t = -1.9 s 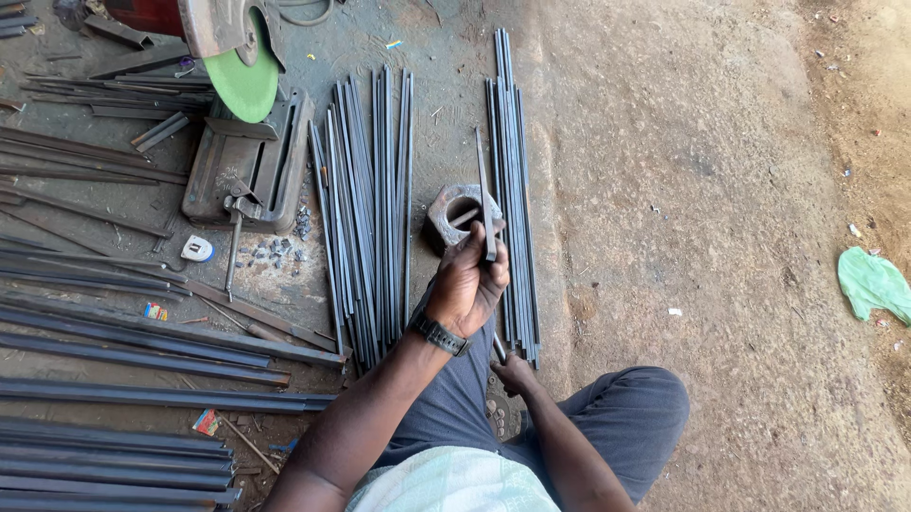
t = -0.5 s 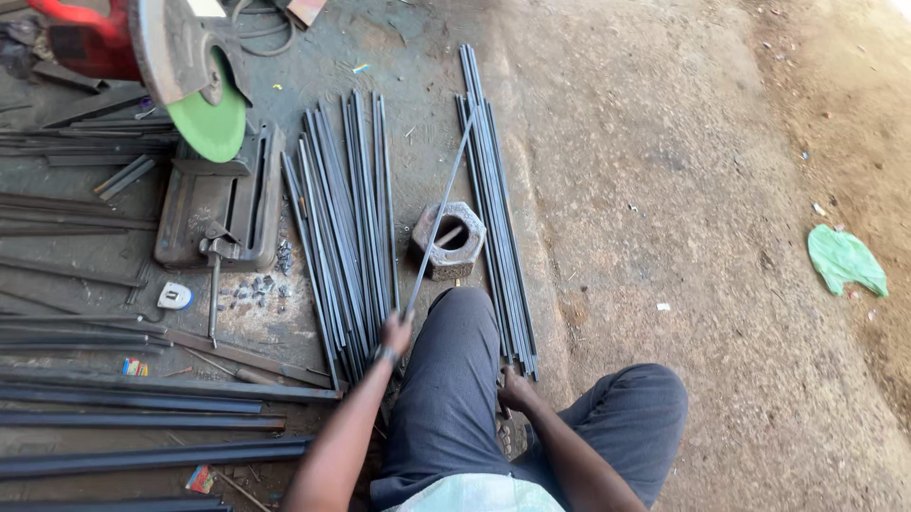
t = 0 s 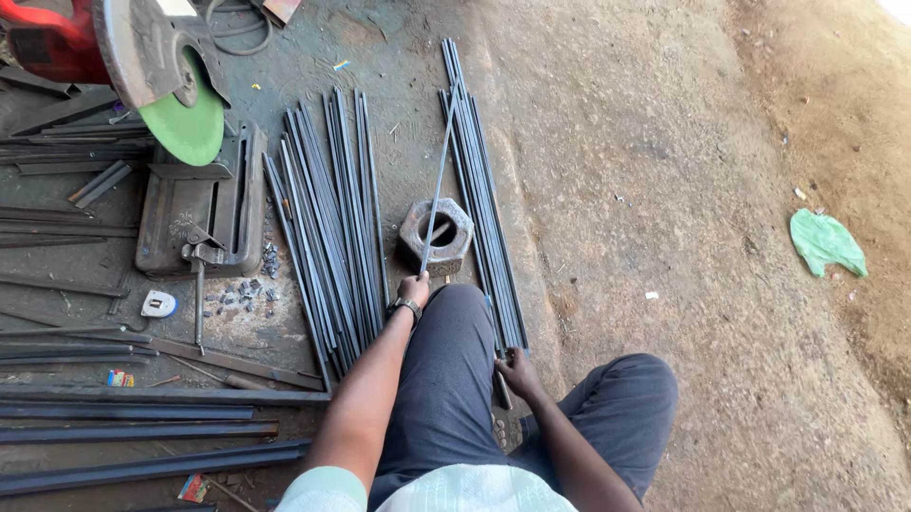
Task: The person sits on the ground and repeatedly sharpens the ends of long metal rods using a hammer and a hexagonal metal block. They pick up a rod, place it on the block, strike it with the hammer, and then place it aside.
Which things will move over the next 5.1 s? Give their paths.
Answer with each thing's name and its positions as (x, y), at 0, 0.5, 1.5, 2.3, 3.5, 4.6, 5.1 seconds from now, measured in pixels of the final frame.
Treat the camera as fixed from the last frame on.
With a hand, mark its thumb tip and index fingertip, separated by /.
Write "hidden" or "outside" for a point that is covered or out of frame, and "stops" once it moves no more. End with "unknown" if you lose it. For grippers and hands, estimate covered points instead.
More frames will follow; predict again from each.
blue-headed hammer: (498, 356) (497, 344) (489, 329) (510, 315) (493, 322) (494, 334) (498, 340)
hexagonal metal block: (436, 235) (436, 235) (436, 235) (451, 225) (417, 238) stops
left hand: (428, 266)/(429, 280) (438, 260)/(445, 273) (526, 304)/(505, 293) (442, 281)/(464, 242) (439, 298)/(428, 263) (367, 344)/(359, 342) (348, 315)/(355, 325)
right hand: (492, 359)/(509, 347) (492, 360)/(510, 349) (488, 381)/(508, 367) (522, 329)/(523, 325) (513, 334)/(517, 332) (507, 353)/(509, 340) (505, 359)/(510, 352)

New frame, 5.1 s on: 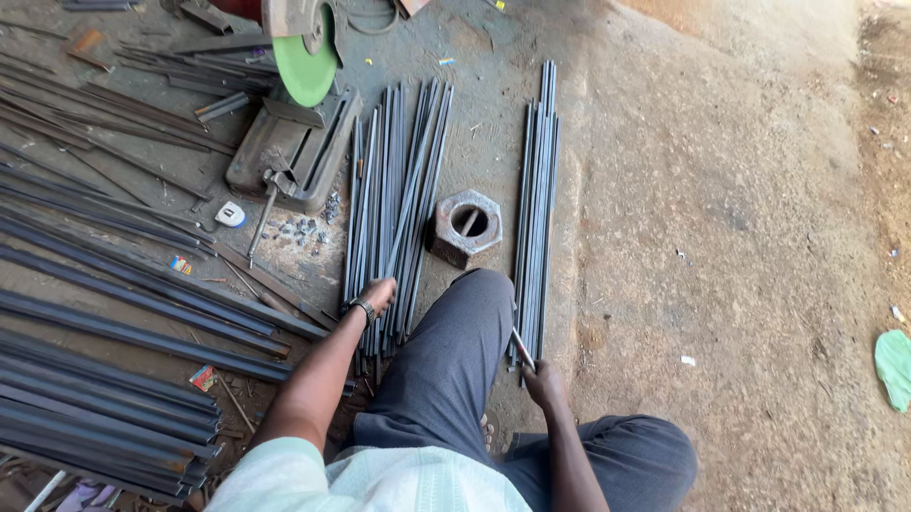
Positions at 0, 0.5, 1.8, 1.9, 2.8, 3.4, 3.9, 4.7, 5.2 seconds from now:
thin square metal rod: (408, 199) (423, 232) (496, 162) (496, 165) (471, 205) (510, 166) (495, 198) (478, 190) (507, 166)
blue-headed hammer: (522, 348) (521, 365) (517, 354) (517, 354) (554, 294) (501, 251) (541, 231) (500, 280) (513, 280)
left hand: (392, 285)/(395, 295) (375, 352)/(372, 376) (486, 187)/(515, 194) (485, 189)/(516, 194) (429, 304)/(428, 327) (470, 248)/(462, 268) (443, 300)/(436, 329) (453, 243)/(476, 251) (495, 188)/(523, 196)
right hand: (524, 368)/(531, 364) (516, 374)/(517, 379) (512, 365)/(508, 372) (511, 364)/(509, 371) (547, 331)/(546, 334) (519, 274)/(519, 282) (533, 256)/(533, 265) (504, 350)/(511, 350) (499, 356)/(511, 361)

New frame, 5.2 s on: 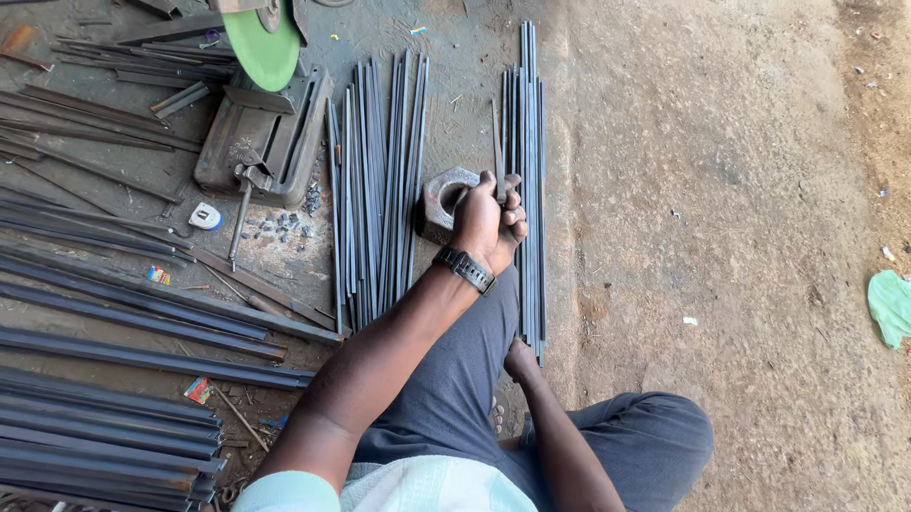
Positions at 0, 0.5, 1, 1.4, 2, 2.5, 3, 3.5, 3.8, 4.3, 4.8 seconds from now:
thin square metal rod: (498, 149) (462, 192) (480, 150) (496, 141) (492, 142) (445, 220) (487, 159) (491, 159) (491, 162) (440, 216) (445, 245)
blue-headed hammer: (506, 263) (521, 262) (538, 261) (501, 234) (509, 219) (487, 262) hidden hidden hidden hidden (537, 232)
left hand: (486, 175)/(518, 182) (435, 274)/(445, 284) (444, 257)/(445, 280) (461, 244)/(462, 270) (457, 241)/(451, 262) (410, 308)/(419, 324) (479, 188)/(498, 200) (480, 188)/(508, 188) (482, 190)/(509, 185) (431, 258)/(435, 276) (390, 361)/(391, 389)
right hand: (497, 342)/(510, 346) (498, 337)/(499, 346) (535, 307)/(530, 317) (516, 265)/(514, 277) (515, 261)/(518, 271) (523, 331)/(522, 333) (492, 342)/(501, 337) (490, 341)/(502, 345) (488, 344)/(500, 343) (496, 340)/(500, 337) (527, 263)/(529, 256)

